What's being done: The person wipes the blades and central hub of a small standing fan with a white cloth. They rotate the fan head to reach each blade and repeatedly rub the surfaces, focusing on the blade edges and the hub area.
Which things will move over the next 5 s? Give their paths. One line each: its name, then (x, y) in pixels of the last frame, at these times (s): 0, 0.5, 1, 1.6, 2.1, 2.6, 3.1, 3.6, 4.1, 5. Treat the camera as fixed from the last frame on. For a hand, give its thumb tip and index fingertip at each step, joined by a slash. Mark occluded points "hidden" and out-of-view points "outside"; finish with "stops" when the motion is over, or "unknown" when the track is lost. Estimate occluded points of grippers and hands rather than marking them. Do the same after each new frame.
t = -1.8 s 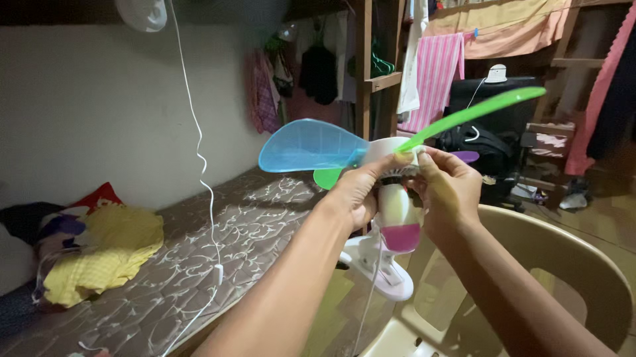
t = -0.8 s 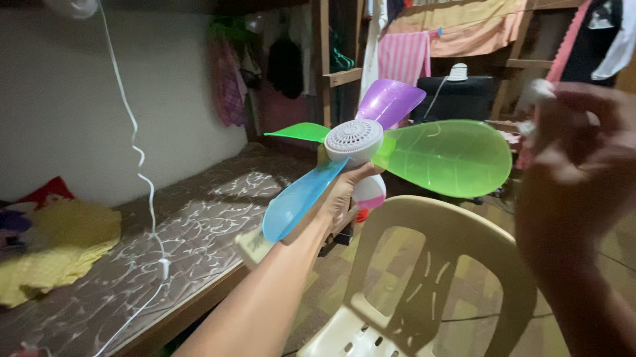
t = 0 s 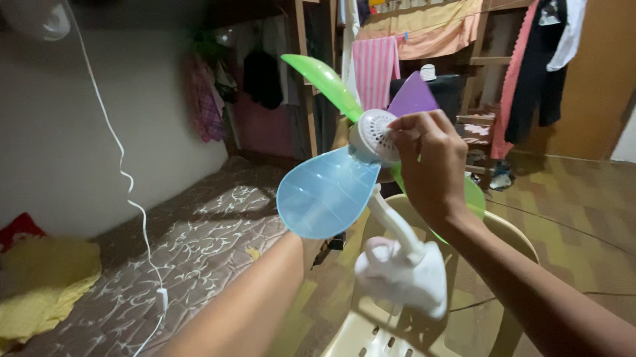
small white clip fan with colored blades: (371, 147) (348, 151) (343, 153) (336, 145) (336, 146) (329, 149) (337, 144) (351, 156) (343, 159) (368, 149)
small white cloth: (391, 134) (337, 151) (342, 150) (339, 170) (342, 146) (315, 147) (334, 159) (343, 146) (319, 156) (400, 206)
left hand: (365, 148)/(360, 135) (349, 176)/(349, 166) (335, 175)/(336, 171) (333, 168)/(336, 170) (328, 166)/(332, 168) (332, 167)/(336, 166) (325, 162)/(331, 160) (333, 176)/(340, 173) (333, 177)/(342, 174) (358, 126)/(370, 122)
right hand: (400, 130)/(399, 127) (364, 144)/(363, 137) (359, 133)/(361, 128) (354, 149)/(353, 145) (357, 129)/(354, 128) (341, 129)/(336, 128) (357, 146)/(354, 148) (369, 120)/(366, 121) (355, 127)/(348, 124) (417, 196)/(406, 204)

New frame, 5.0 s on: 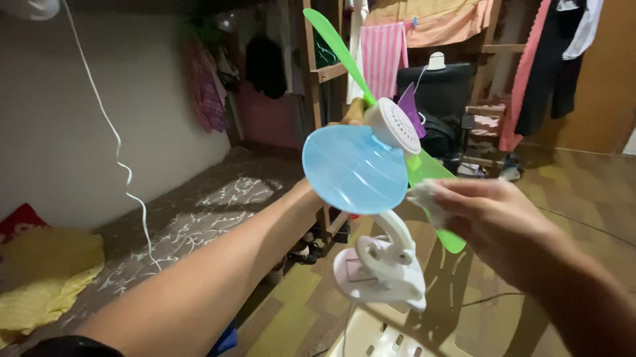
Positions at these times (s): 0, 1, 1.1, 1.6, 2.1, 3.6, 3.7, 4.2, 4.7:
small white clip fan with colored blades: (386, 134) (359, 138) (361, 139) (372, 144) (375, 148) (384, 169) (389, 172) (406, 190) (401, 177)
small white cloth: (427, 196) (351, 114) (354, 117) (357, 165) (369, 166) (446, 250) (401, 325) hidden hidden
left hand: (376, 109)/(388, 105) (358, 143)/(373, 137) (361, 144)/(376, 137) (360, 145)/(377, 136) (366, 145)/(385, 134) (456, 208)/(448, 200) (468, 212)/(464, 221) (343, 159)/(336, 179) (374, 181)/(369, 202)
right hand: (438, 186)/(424, 194) (359, 125)/(349, 103) (360, 126)/(351, 106) (371, 157)/(357, 146) (391, 150)/(374, 129) (418, 239)/(417, 219) (417, 242)/(414, 217) (427, 253)/(424, 218) (410, 232)/(414, 237)

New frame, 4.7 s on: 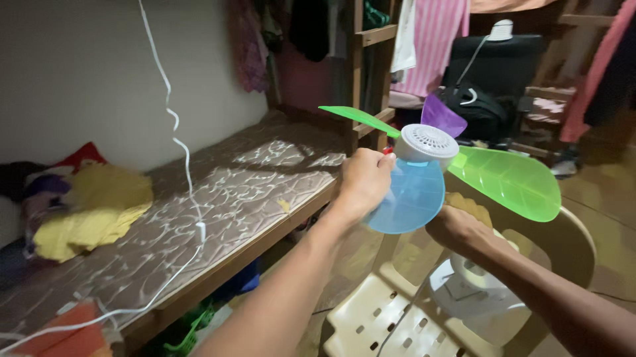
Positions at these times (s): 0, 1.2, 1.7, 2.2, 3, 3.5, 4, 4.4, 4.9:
small white clip fan with colored blades: (424, 155) (424, 144) (436, 148) (438, 147) (449, 130) (468, 122) (472, 126) (464, 122) (478, 97)
small white cloth: hidden hidden hidden hidden hidden hidden outside (432, 100) (484, 114)
left hand: (395, 154)/(387, 174) (395, 154)/(386, 160) (389, 169)/(386, 180) (394, 169)/(388, 185) (328, 163)/(338, 180) (207, 354)/outside (201, 307)/(202, 308) (438, 92)/(431, 93) (471, 118)/(470, 111)
right hand: (425, 210)/(430, 216) (422, 191)/(427, 195) (434, 207)/(440, 179) (432, 203)/(435, 170) (437, 178)/(449, 167) (442, 184)/(462, 158) (448, 185)/(466, 168) (452, 168)/(456, 177) (459, 163)/(463, 167)

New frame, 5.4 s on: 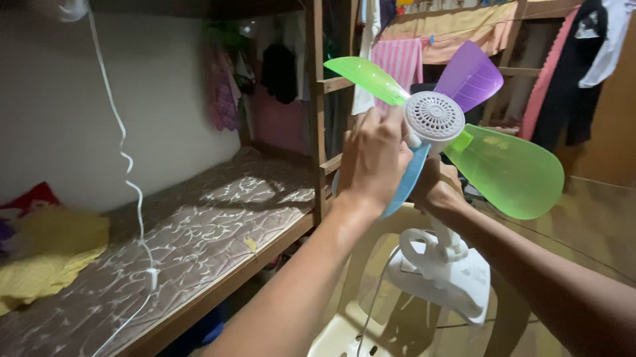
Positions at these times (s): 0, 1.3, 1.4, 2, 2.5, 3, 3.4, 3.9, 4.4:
small white clip fan with colored blades: (432, 129) (396, 127) (395, 131) (385, 137) (375, 132) (362, 129) (361, 128) (357, 129) (382, 133)
small white cloth: (410, 139) (382, 90) (387, 93) (384, 99) (366, 94) (346, 112) (356, 107) (344, 90) (374, 104)
left hand: (404, 146)/(402, 125) (372, 92)/(377, 78) (384, 102)/(388, 95) (376, 94)/(373, 92) (366, 98)/(363, 93) (349, 118)/(350, 110) (354, 110)/(353, 106) (342, 85)/(347, 86) (361, 104)/(366, 99)
right hand: (401, 178)/(413, 187) (384, 168)/(392, 168) (383, 171)/(387, 170) (364, 166)/(362, 175) (361, 174)/(359, 180) (370, 159)/(371, 165) (389, 129)/(379, 156) (386, 134)/(373, 155) (403, 161)/(387, 168)

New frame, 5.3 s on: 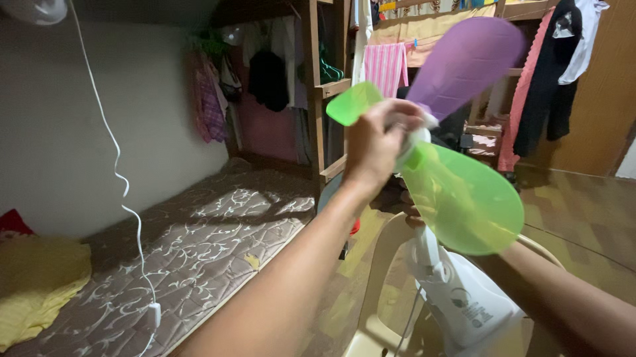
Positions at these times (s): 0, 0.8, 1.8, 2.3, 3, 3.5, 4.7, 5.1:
small white clip fan with colored blades: (412, 149) (477, 155) (437, 156) (424, 167) (442, 166) (431, 161) stops
small white cloth: (427, 119) (466, 127) (429, 124) (394, 143) (428, 148) (404, 130) (406, 128) (398, 129)
left hand: (408, 119)/(412, 112) (473, 122)/(477, 115) (431, 128)/(432, 119) (390, 139)/(394, 135) (424, 142)/(425, 138) (407, 130)/(404, 129) (403, 130)/(405, 131) (396, 128)/(400, 128)
right hand: (439, 176)/(424, 189) (505, 190)/(474, 199) (468, 188)/(443, 202) (453, 190)/(425, 211) (447, 201)/(428, 208) (459, 194)/(429, 208) (458, 187)/(428, 204) (456, 186)/(431, 205)

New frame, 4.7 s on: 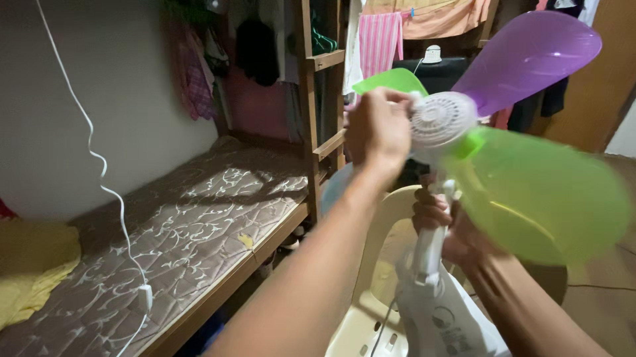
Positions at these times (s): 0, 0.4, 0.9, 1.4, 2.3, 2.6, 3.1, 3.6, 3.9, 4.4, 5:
small white clip fan with colored blades: (440, 134) (439, 133) (454, 127) (461, 126) (517, 121) (498, 115) (497, 110) (464, 97) (481, 97) (470, 124) (462, 114)
small white cloth: (413, 100) (405, 102) (414, 102) (431, 91) (396, 134) (444, 126) (393, 130) hidden hidden hidden hidden
left hand: (411, 102)/(412, 103) (402, 100)/(407, 100) (411, 104)/(415, 101) (431, 87)/(427, 90) (397, 126)/(393, 126) (432, 129)/(424, 122) (394, 137)/(399, 141) (437, 191)/(446, 180) (437, 189)/(442, 170) (440, 172)/(446, 168) (448, 142)/(452, 140)
right hand: (465, 163)/(433, 181) (462, 163)/(437, 183) (477, 152)/(451, 173) (483, 170)/(461, 183) (514, 152)/(492, 166) (513, 139)/(475, 163) (510, 128)/(463, 156) (466, 121)/(436, 129) (453, 115)/(427, 121) (426, 138)/(409, 138) (447, 163)/(437, 163)

